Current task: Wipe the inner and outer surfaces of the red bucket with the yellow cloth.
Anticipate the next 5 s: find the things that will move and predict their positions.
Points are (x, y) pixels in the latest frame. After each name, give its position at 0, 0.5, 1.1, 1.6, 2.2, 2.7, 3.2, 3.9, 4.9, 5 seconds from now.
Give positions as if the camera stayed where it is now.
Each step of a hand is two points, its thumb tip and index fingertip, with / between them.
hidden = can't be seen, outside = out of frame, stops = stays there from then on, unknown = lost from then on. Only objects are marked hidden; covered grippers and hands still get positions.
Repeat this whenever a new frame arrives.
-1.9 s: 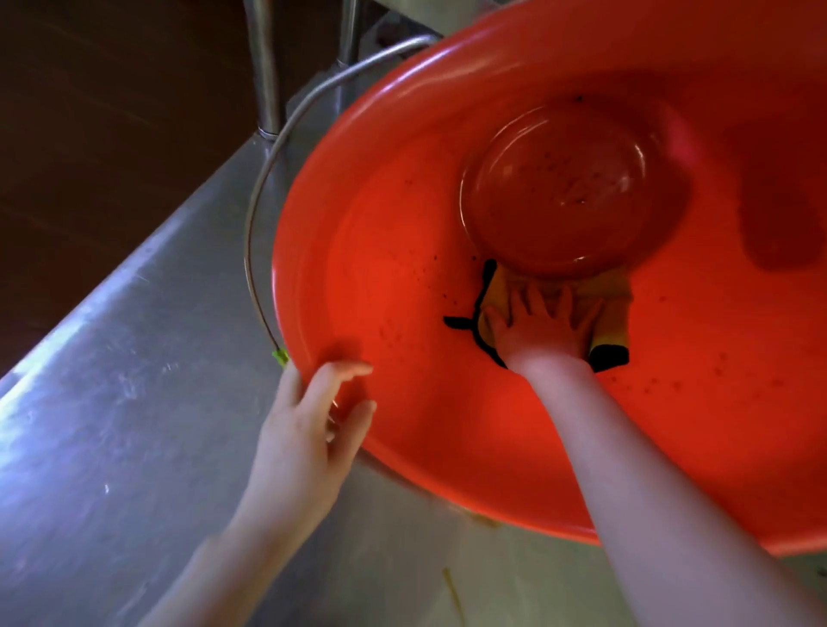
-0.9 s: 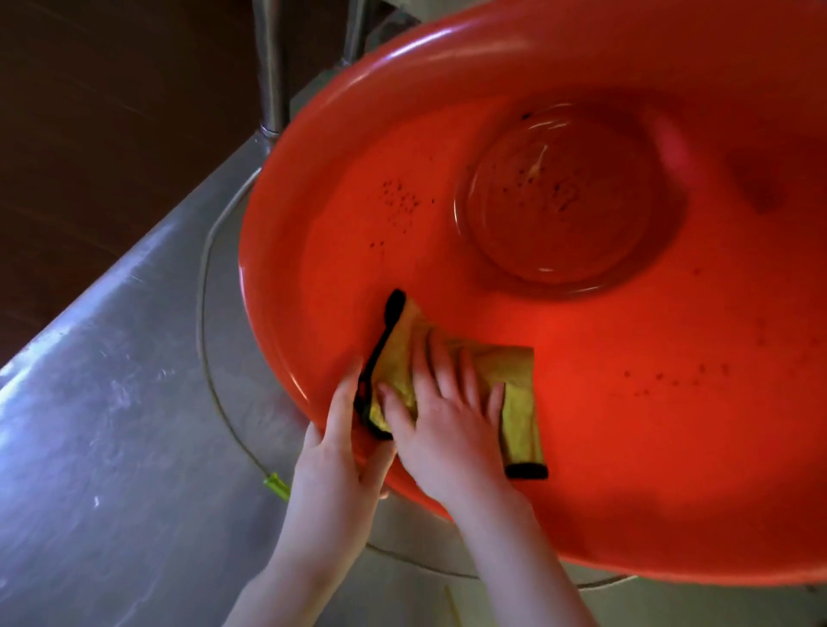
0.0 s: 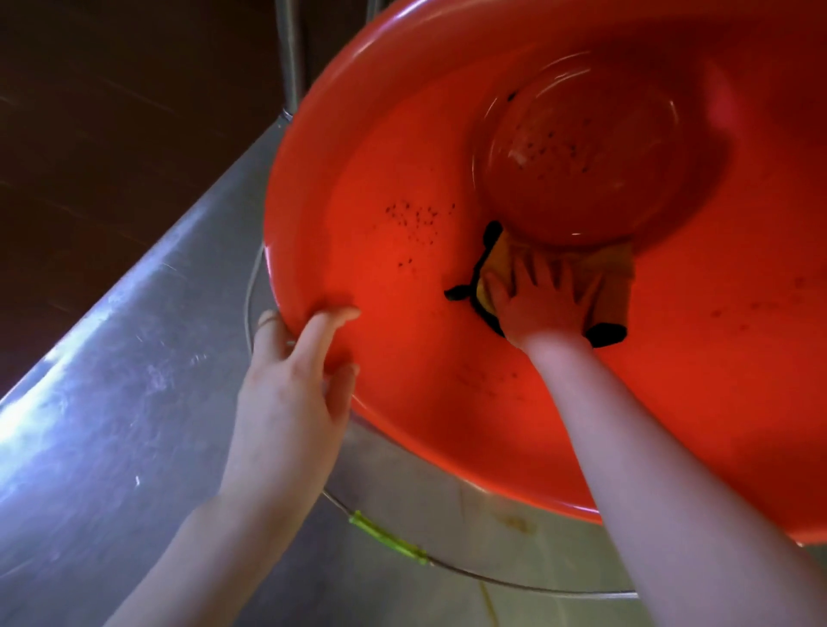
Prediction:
red plastic bucket: (581, 233) (538, 207) (547, 216) (555, 219) (550, 235) (504, 177) (516, 200) (490, 172) (421, 148) (418, 138)
yellow cloth with black trim: (549, 287) (453, 336) (463, 346) (495, 270) (461, 340) (480, 268) (448, 296) (443, 258) (373, 322) (396, 294)
left hand: (347, 367)/(356, 311) (375, 414)/(366, 367) (380, 409)/(372, 363) (391, 430)/(371, 354) (323, 377)/(321, 317) (355, 414)/(322, 398) (379, 439)/(358, 426) (387, 423)/(360, 410) (227, 354)/(199, 329) (250, 368)/(213, 355)
right hand: (494, 276)/(520, 251) (389, 325)/(419, 283) (392, 344)/(421, 298) (445, 249)/(473, 229) (389, 350)/(412, 295) (419, 258)/(445, 238) (386, 282)/(412, 248) (385, 240)/(416, 216) (285, 322)/(317, 265) (325, 276)/(353, 243)

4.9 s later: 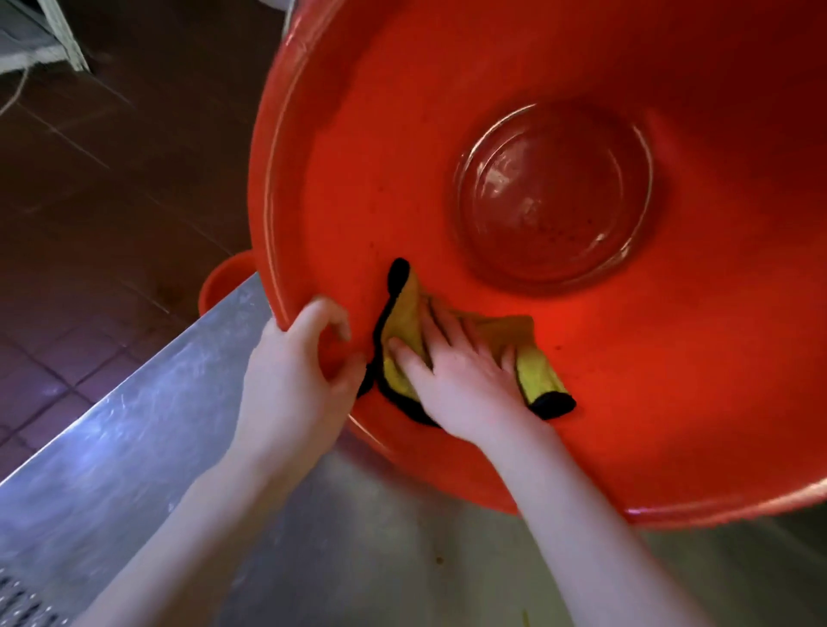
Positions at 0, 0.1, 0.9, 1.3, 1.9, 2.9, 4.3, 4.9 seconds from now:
red plastic bucket: (556, 226) (561, 221) (628, 226) (684, 241) (818, 409) (705, 252) (661, 168) (655, 172)
yellow cloth with black trim: (463, 356) (477, 333) (475, 296) (477, 340) (620, 433) (623, 242) (489, 201) (532, 269)
left hand: (352, 360)/(347, 336) (373, 375)/(359, 360) (436, 418)/(389, 392) (429, 362)/(410, 350) (511, 312)/(567, 287) (438, 99)/(477, 51) (395, 52)/outside (407, 40)/outside
right hand: (393, 342)/(417, 297) (422, 307)/(443, 282) (438, 262)/(457, 254) (441, 321)/(454, 278) (574, 348)/(525, 352) (639, 270)/(640, 214) (470, 202)/(505, 136) (562, 278)/(594, 242)

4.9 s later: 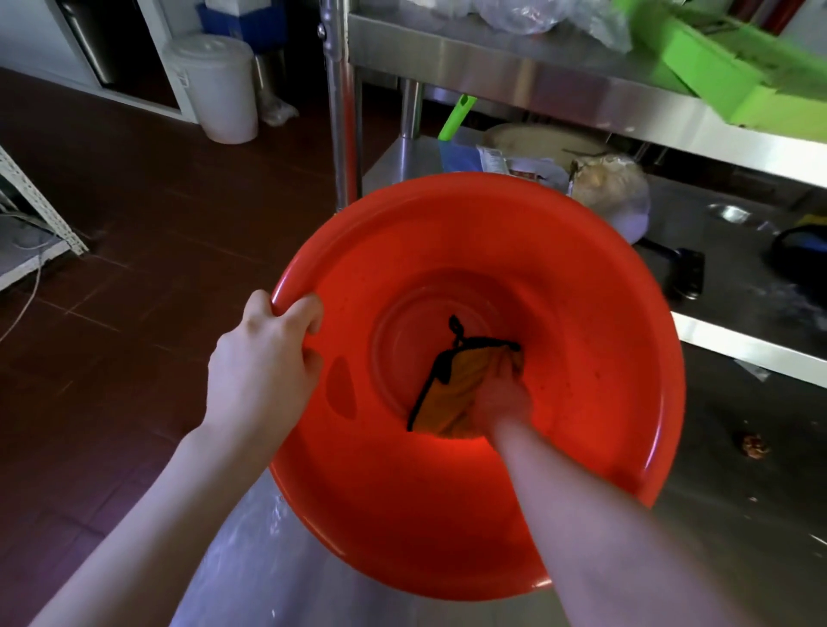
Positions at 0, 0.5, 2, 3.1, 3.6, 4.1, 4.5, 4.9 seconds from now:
red plastic bucket: (474, 381) (486, 384) (489, 370) (491, 380) stops
yellow cloth with black trim: (463, 385) (390, 378) (457, 327) (460, 360) (387, 374) (383, 375) (440, 416) (384, 389)
left hand: (303, 351)/(308, 329) (307, 362)/(318, 341) (302, 361)/(310, 341) (316, 371)/(323, 356) stops
right hand: (485, 389)/(505, 350) (383, 395)/(397, 392) (394, 321)/(396, 307) (484, 350)/(489, 319) (399, 405)/(399, 377) (391, 409)/(402, 396) (460, 425)/(470, 413) (402, 402)/(403, 377)

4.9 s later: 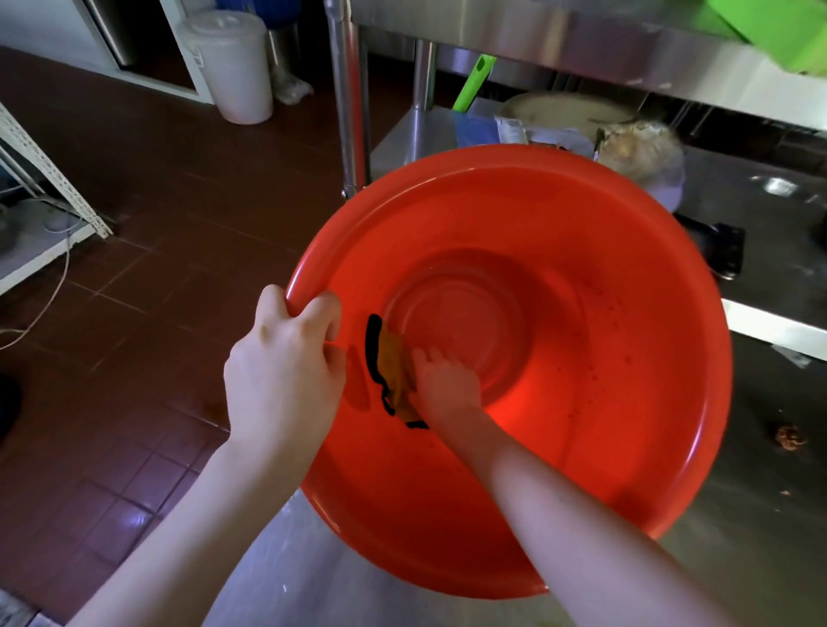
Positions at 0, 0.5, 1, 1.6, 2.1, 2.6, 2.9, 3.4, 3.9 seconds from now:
red plastic bucket: (504, 367) (500, 363) (506, 376) (564, 423) (534, 471) (576, 528) (531, 537) (437, 524) (439, 493)
yellow cloth with black trim: (394, 372) (397, 361) (471, 413) (645, 453) outside outside outside (489, 453) (455, 404)
left hand: (317, 353)/(322, 339) (305, 351)/(312, 336) (322, 370)/(326, 359) (395, 434)/(397, 408) (467, 489)/(398, 412) (607, 574)/(587, 489) (438, 434)/(419, 415) (326, 348)/(327, 336) (352, 307)/(359, 252)
right hand: (412, 386)/(414, 360) (394, 375)/(387, 345) (459, 428)/(467, 405) (663, 438)/(667, 428) outside outside outside (343, 406)/(395, 332) (408, 338)/(448, 292)

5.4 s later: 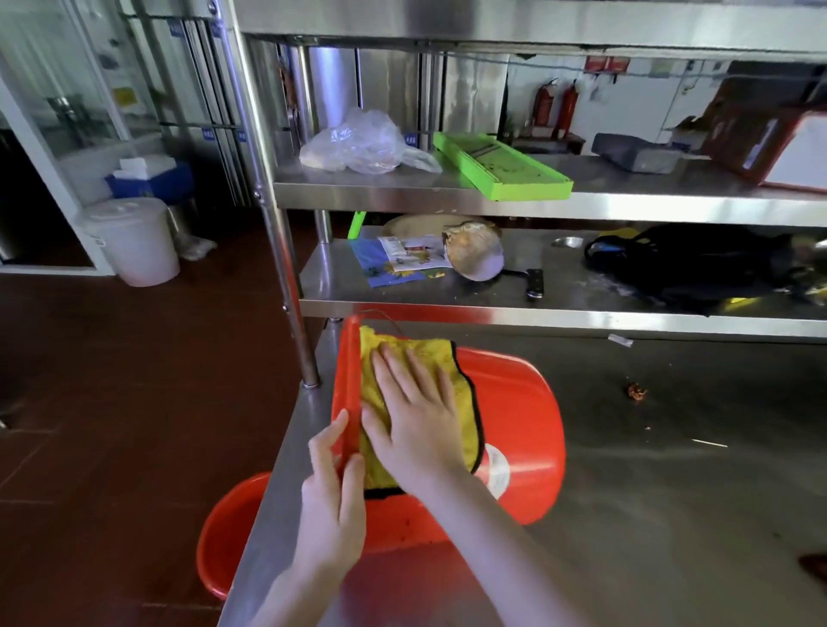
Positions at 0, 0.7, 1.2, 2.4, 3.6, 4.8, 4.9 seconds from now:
red plastic bucket: (446, 440) (452, 433) (432, 436) (417, 443) (398, 466) (391, 451) (391, 453)
yellow cloth with black trim: (416, 411) (529, 417) (406, 442) (465, 413) (365, 450) (441, 408) (368, 427)
left hand: (356, 457)/(355, 414) (360, 411)/(359, 391) (372, 352)/(335, 336) (334, 383)/(316, 346) (306, 401)/(261, 323) (298, 468)/(286, 408) (291, 465)/(283, 407)
right hand: (362, 403)/(375, 354) (501, 399)/(522, 363) (348, 448)/(358, 400) (435, 392)/(444, 354) (305, 442)/(318, 393) (393, 385)/(405, 357) (313, 412)/(325, 373)

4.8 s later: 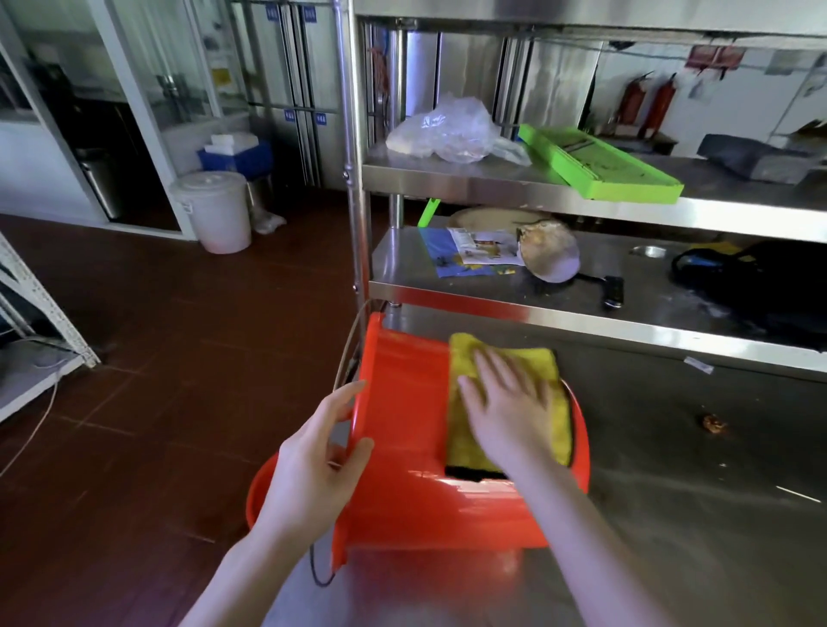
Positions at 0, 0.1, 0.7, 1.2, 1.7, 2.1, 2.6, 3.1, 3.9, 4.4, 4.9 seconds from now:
red plastic bucket: (459, 442) (458, 444) (441, 455) (458, 442) (455, 432) (452, 440) (455, 450) (456, 435) (447, 427) (461, 437) (465, 435)
yellow cloth with black trim: (508, 407) (435, 415) (436, 408) (448, 445) (446, 405) (539, 414) (427, 449) (526, 409) (417, 403) (447, 449) (428, 422)
left hand: (367, 443)/(364, 383) (361, 439)/(361, 383) (331, 493)/(333, 434) (384, 359)/(382, 303) (362, 413)/(367, 351) (356, 445)/(363, 385) (382, 336)/(361, 292) (385, 420)/(364, 359) (369, 477)/(338, 410) (381, 341)/(360, 311) (377, 373)/(362, 334)
right hand: (462, 377)/(474, 350) (385, 392)/(397, 356) (382, 384)/(395, 350) (397, 441)/(410, 386) (398, 381)/(414, 346) (516, 369)/(531, 354) (373, 430)/(392, 381) (488, 376)/(506, 351) (369, 388)/(386, 350) (404, 437)/(421, 385) (388, 404)/(397, 360)

